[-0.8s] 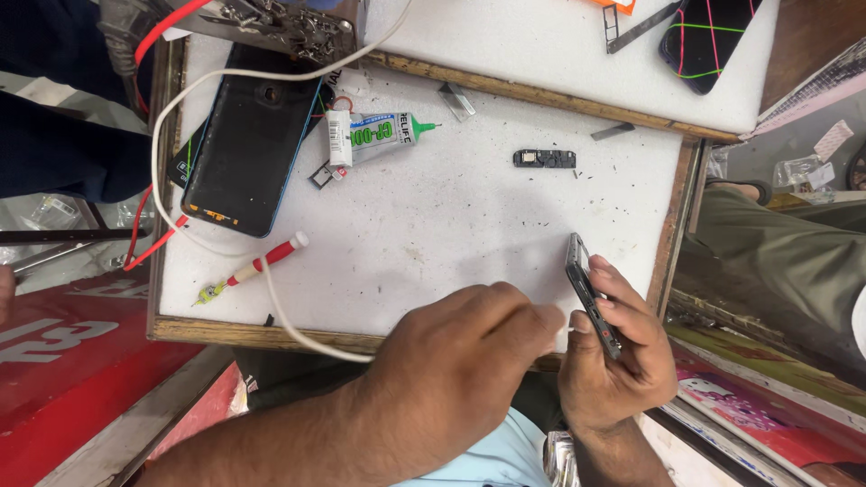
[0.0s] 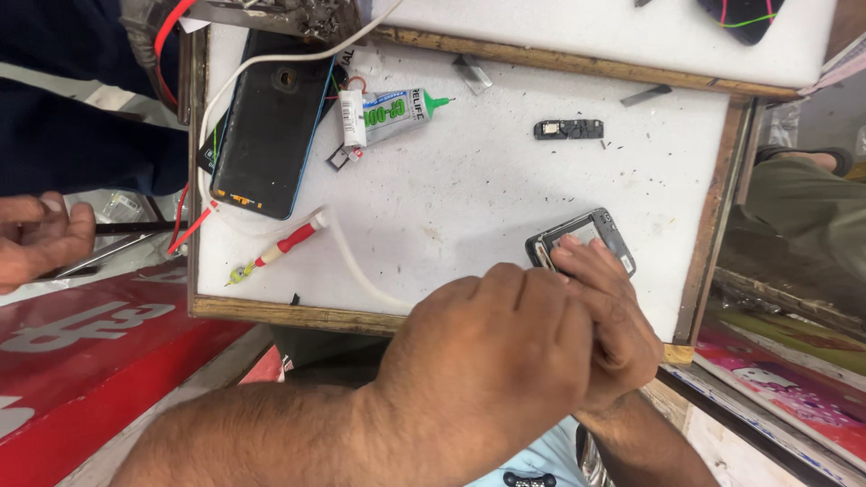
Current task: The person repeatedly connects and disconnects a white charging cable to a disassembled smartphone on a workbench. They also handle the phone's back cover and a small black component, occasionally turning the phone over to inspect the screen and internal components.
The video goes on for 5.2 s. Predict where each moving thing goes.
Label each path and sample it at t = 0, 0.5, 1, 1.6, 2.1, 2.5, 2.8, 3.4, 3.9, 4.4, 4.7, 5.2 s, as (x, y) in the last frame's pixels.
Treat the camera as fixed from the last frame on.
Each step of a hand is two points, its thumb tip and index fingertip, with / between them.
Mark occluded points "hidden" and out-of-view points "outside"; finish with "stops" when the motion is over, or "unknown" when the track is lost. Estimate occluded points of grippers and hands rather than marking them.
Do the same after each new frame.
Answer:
black smartphone with exposed battery: (582, 249) (613, 222) (642, 197) (636, 180) (634, 183) (629, 187) (631, 186) (642, 177) (645, 171) (633, 173) (638, 170) (639, 189)
white charging cable: (345, 257) (386, 199) (420, 161) (328, 184) (323, 181) (329, 182) (325, 186) (338, 177) (344, 170) (340, 178) (344, 169) (338, 172)
left hand: (527, 356)/(529, 331) (723, 290)/(776, 258) (431, 314)/(438, 302) (425, 316)/(435, 300) (428, 316)/(435, 301) (429, 315)/(437, 297) (501, 276)/(563, 244) (542, 207)/(594, 190) (558, 220)/(611, 204) (559, 202)/(604, 173) (557, 209)/(597, 174) (557, 221)/(591, 184)
right hand: (553, 294)/(561, 279) (644, 244)/(642, 221) (699, 179)/(698, 166) (689, 138)/(697, 142) (685, 131)/(696, 134) (677, 127)/(690, 132) (679, 136)/(686, 159) (725, 115)/(728, 136) (718, 117)/(713, 151) (700, 118)/(699, 159) (711, 118)/(709, 135) (721, 128)/(714, 162)

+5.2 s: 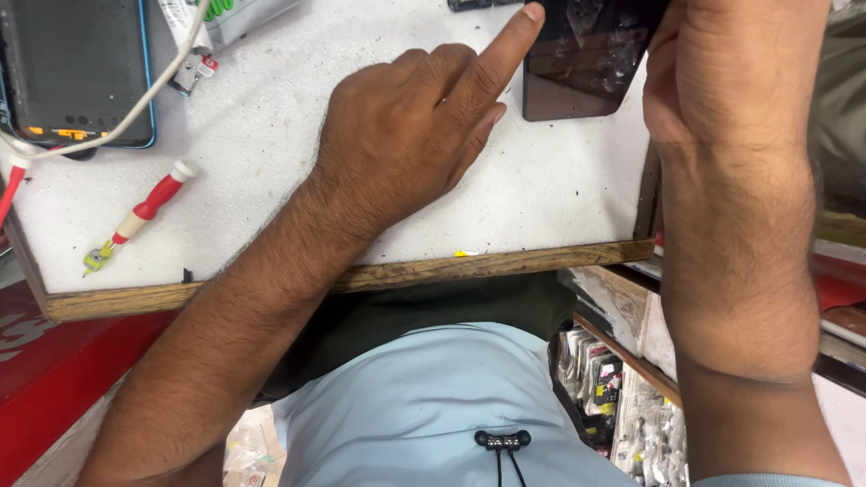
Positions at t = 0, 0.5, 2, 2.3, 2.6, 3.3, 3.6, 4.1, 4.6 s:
black smartphone with exposed battery: (590, 47) (580, 54) (539, 105) (504, 128) (491, 128) (489, 140) (489, 140) (489, 140) (485, 126)
white charging cable: (169, 74) (166, 70) (291, 64) (219, 84) (219, 84) (219, 84) (219, 84) (211, 106) (205, 81)
left hand: (494, 107)/(519, 31) (491, 105)/(520, 21) (343, 220)/(323, 157) (243, 249)/(218, 206) (169, 201)/(131, 148) (420, 229)/(410, 174) (384, 271)/(384, 249) (361, 204)/(362, 153) (390, 191)/(376, 150)
right hand: outside outside (495, 127)/(494, 107) (432, 197)/(405, 149) (408, 201)/(395, 143) (678, 123)/(644, 159) (739, 136)/(721, 144) (687, 192)/(675, 191) (444, 188)/(428, 159)

